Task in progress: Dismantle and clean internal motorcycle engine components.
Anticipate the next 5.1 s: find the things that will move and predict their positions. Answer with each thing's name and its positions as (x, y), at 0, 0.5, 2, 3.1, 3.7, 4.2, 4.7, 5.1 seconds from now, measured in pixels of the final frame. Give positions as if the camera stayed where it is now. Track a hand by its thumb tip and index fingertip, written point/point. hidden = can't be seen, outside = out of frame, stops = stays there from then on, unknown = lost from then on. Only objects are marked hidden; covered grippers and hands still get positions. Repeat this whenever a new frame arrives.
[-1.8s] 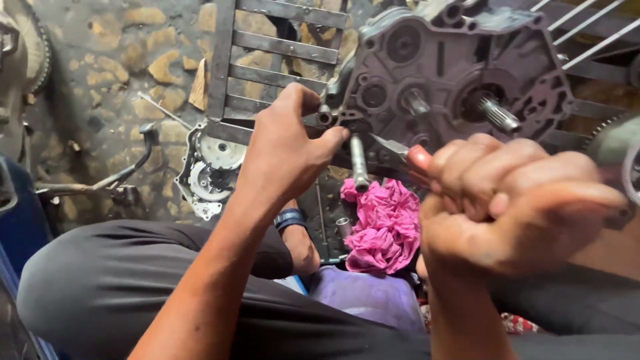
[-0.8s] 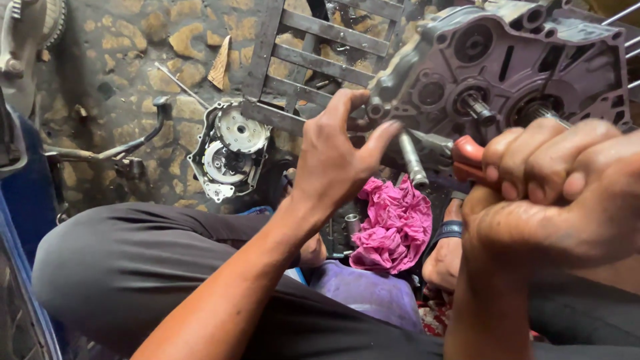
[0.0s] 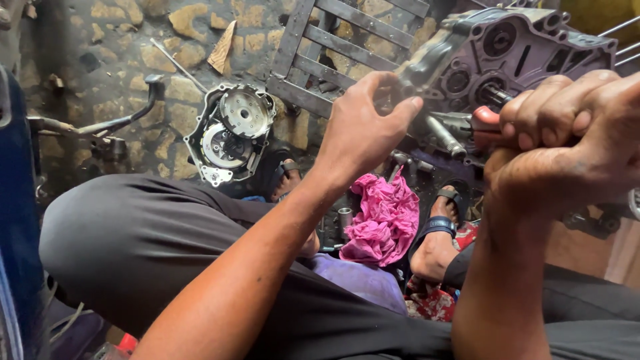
red-handled pliers: (482, 125) (481, 132) (498, 183) (508, 192) (486, 190) (478, 196) (473, 195) (465, 189)
left hand: (415, 100)/(394, 79) (416, 93)/(393, 80) (416, 129)/(445, 140) (433, 148)/(451, 151) (431, 149)/(452, 141) (432, 151)/(452, 140) (433, 149)/(453, 137) (433, 150)/(451, 145)
right hand: (632, 93)/(570, 144) (629, 116)/(547, 145) (521, 193)/(552, 199) (494, 229)/(576, 172) (473, 234)/(505, 167) (533, 228)/(481, 181) (537, 194)/(483, 160) (535, 173)/(476, 148)

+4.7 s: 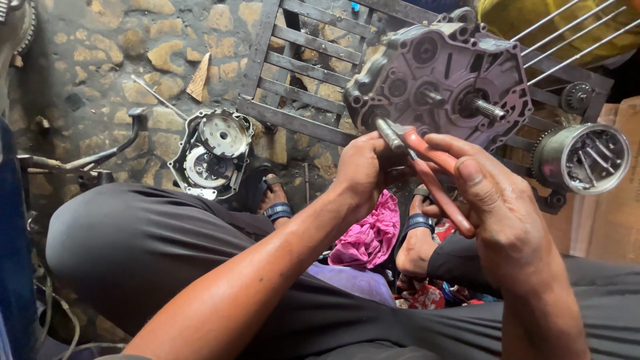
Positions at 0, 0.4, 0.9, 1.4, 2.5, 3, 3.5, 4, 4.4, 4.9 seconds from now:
red-handled pliers: (425, 165) (412, 160) (412, 154) (418, 163) hidden hidden (330, 249) (345, 223) stops
pink rag: (368, 236) (368, 236) (368, 236) (368, 236) (368, 236) (368, 236) (368, 236) (354, 221) (467, 273) (412, 171)
left hand: (398, 141)/(414, 130) (399, 142)/(412, 136) (390, 108)/(388, 112) (412, 90)/(417, 92) (461, 140)/(442, 160) (590, 257)/(523, 245) (388, 154)/(389, 135) (387, 137)/(370, 137) (398, 138)/(382, 128) (427, 92)/(414, 85)
right hand: (471, 157)/(433, 140) (462, 137)/(426, 131) (466, 132)/(433, 133) (461, 127)/(428, 135) (435, 199)/(440, 173) (536, 307)/(487, 331) (336, 224)/(332, 225) (367, 218)/(376, 213) (538, 261)/(515, 207) (408, 202)/(441, 161)

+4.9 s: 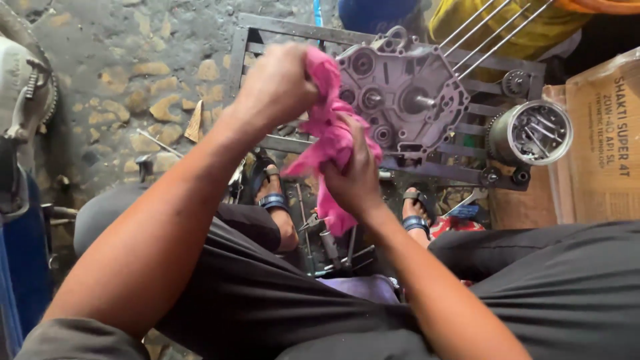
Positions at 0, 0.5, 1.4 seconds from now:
pink rag: (330, 135) (371, 127) (364, 181)
left hand: (325, 70)/(318, 69) (359, 71)/(361, 67) outside/(376, 7)
right hand: (329, 159)/(340, 116) (377, 113)/(392, 63) (380, 225)/(379, 194)

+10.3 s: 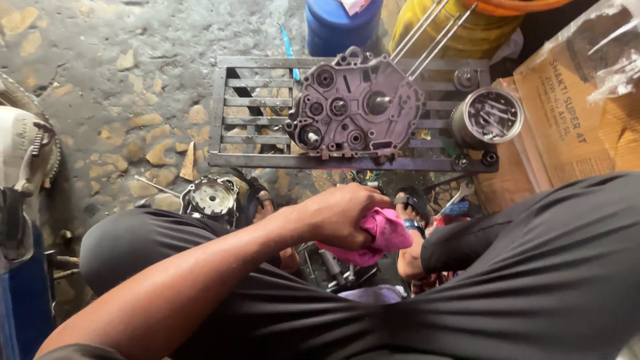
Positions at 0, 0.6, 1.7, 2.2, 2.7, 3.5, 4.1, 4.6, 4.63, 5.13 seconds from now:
pink rag: (378, 235) (387, 225) (347, 142) (355, 174) (385, 136) (386, 180) (394, 176) (397, 246) (402, 247) (406, 198)
left hand: (365, 239)/(390, 213) (381, 230)/(394, 197) (295, 117)/(281, 106) (296, 118)/(286, 111) (297, 118)/(286, 109) (290, 126)/(291, 119) (400, 206)/(391, 140) (391, 268)/(398, 231) (393, 272)/(402, 235) (412, 198)/(408, 191)

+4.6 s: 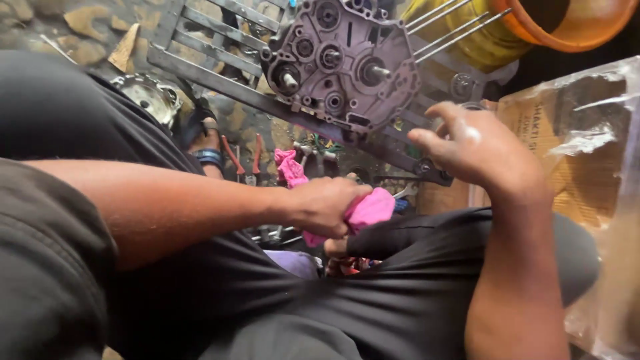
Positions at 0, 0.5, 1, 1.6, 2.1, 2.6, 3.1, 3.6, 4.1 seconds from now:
pink rag: (362, 208) (382, 156) (343, 208) (330, 189) (333, 190) (323, 190) (358, 171) (439, 125) (442, 128)
round metal clutch part with centre gear: hidden hidden hidden (140, 138) (140, 138) (156, 139) (133, 18) (395, 115) (405, 132)
left hand: (347, 229)/(366, 196) (389, 157)/(386, 151) (91, 55)/(99, 54) (126, 133)/(126, 128) (128, 202)/(129, 200) (106, 128)/(113, 131) (164, 73)/(153, 21) (393, 141)/(403, 99) (402, 150)/(407, 111)
right hand: (410, 133)/(428, 122) (391, 174)/(372, 131) (349, 218)/(359, 202) (346, 214)/(352, 192) (343, 211)/(352, 196) (341, 215)/(330, 185) (357, 181)/(350, 174) (427, 122)/(415, 113) (452, 119)/(424, 114)

